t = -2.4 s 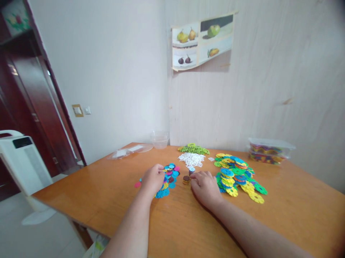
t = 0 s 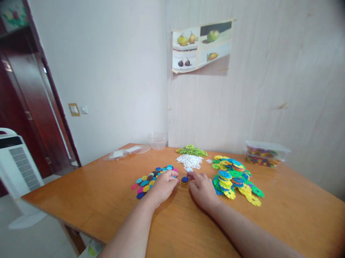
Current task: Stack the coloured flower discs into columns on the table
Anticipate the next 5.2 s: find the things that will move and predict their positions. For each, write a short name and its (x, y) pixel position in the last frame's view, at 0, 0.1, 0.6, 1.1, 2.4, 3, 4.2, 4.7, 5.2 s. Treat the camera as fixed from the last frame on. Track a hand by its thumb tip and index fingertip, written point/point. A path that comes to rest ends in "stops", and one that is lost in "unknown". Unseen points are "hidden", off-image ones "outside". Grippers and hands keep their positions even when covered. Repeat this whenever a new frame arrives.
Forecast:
left hand: (178, 181)/(179, 175) (179, 181)/(180, 176) (163, 171)/(163, 169) (161, 184)/(159, 182) (175, 176)/(173, 174) (172, 178)/(172, 176) (156, 166)/(156, 164) (149, 163)/(149, 161) (170, 165)/(167, 164)
right hand: (194, 182)/(188, 177) (193, 183)/(187, 177) (193, 183)/(188, 178) (191, 182)/(187, 179) (187, 180)/(187, 177) (189, 181)/(190, 182) (191, 180)/(190, 182) (192, 179)/(191, 183) (194, 177)/(192, 182)

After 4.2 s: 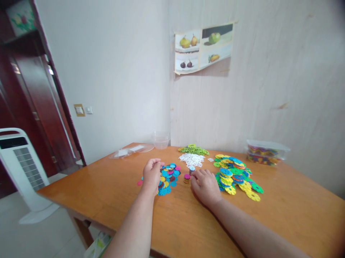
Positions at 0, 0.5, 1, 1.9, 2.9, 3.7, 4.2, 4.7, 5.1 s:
blue flower disc: hidden hidden hidden hidden hidden (177, 172) (176, 172) (183, 169) (187, 172)
left hand: (160, 163)/(160, 161) (154, 161)/(154, 159) (173, 163)/(170, 162) unknown
right hand: (194, 177)/(193, 179) (195, 175)/(194, 179) (196, 174)/(195, 178) (198, 171)/(195, 175) (197, 173)/(193, 173) (197, 174)/(193, 172) (197, 175)/(193, 173) (197, 175)/(193, 169) (196, 176)/(192, 169)

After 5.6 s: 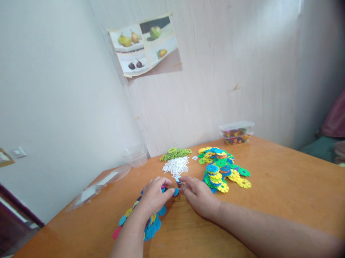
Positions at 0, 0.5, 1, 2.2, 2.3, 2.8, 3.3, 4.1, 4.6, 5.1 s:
magenta flower disc: (163, 186) (163, 186) (163, 184) (175, 191) (175, 191) (175, 191) (175, 191) (175, 191) hidden hidden
pink flower disc: hidden hidden hidden hidden hidden hidden (166, 190) (170, 189) (173, 189) (175, 191)
left hand: (171, 190)/(171, 186) (163, 189)/(163, 184) (163, 187)/(165, 186) (172, 187)/(167, 193) (172, 188)/(167, 193) (172, 189)/(168, 193) (161, 186)/(161, 180) (163, 181)/(163, 183) (171, 186)/(167, 190) (170, 186)/(166, 190)

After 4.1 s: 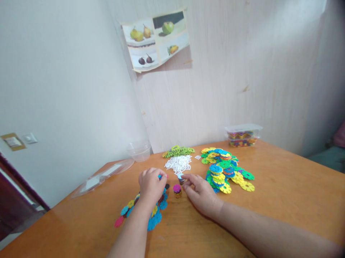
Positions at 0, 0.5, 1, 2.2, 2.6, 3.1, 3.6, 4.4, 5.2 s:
dark brown flower disc: hidden hidden hidden (161, 181) (170, 181) (176, 186) stops
left hand: (165, 176)/(166, 179) (173, 182)/(170, 185) (172, 182)/(168, 186) (159, 183)/(162, 185) (168, 180)/(166, 184) (174, 185)/(171, 187) (170, 185)/(168, 189) (165, 186)/(166, 187) (163, 188)/(164, 190)

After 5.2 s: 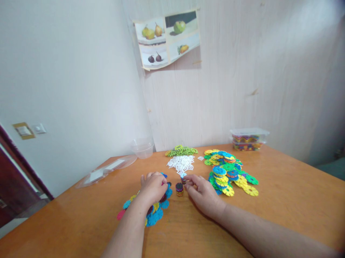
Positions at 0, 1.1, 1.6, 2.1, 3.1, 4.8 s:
blue flower disc: hidden hidden hidden hidden (168, 187) (179, 184)

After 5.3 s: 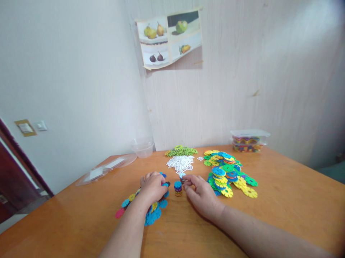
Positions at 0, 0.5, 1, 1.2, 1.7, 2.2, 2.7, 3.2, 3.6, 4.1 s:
blue flower disc: (165, 185) (165, 184) (177, 181) (178, 184) stops
left hand: (165, 188)/(165, 185) (164, 186)/(164, 183) (176, 183)/(176, 179) (177, 185)/(178, 181) (166, 184)/(168, 183) (164, 188)/(166, 185) (159, 186)/(161, 185) unknown

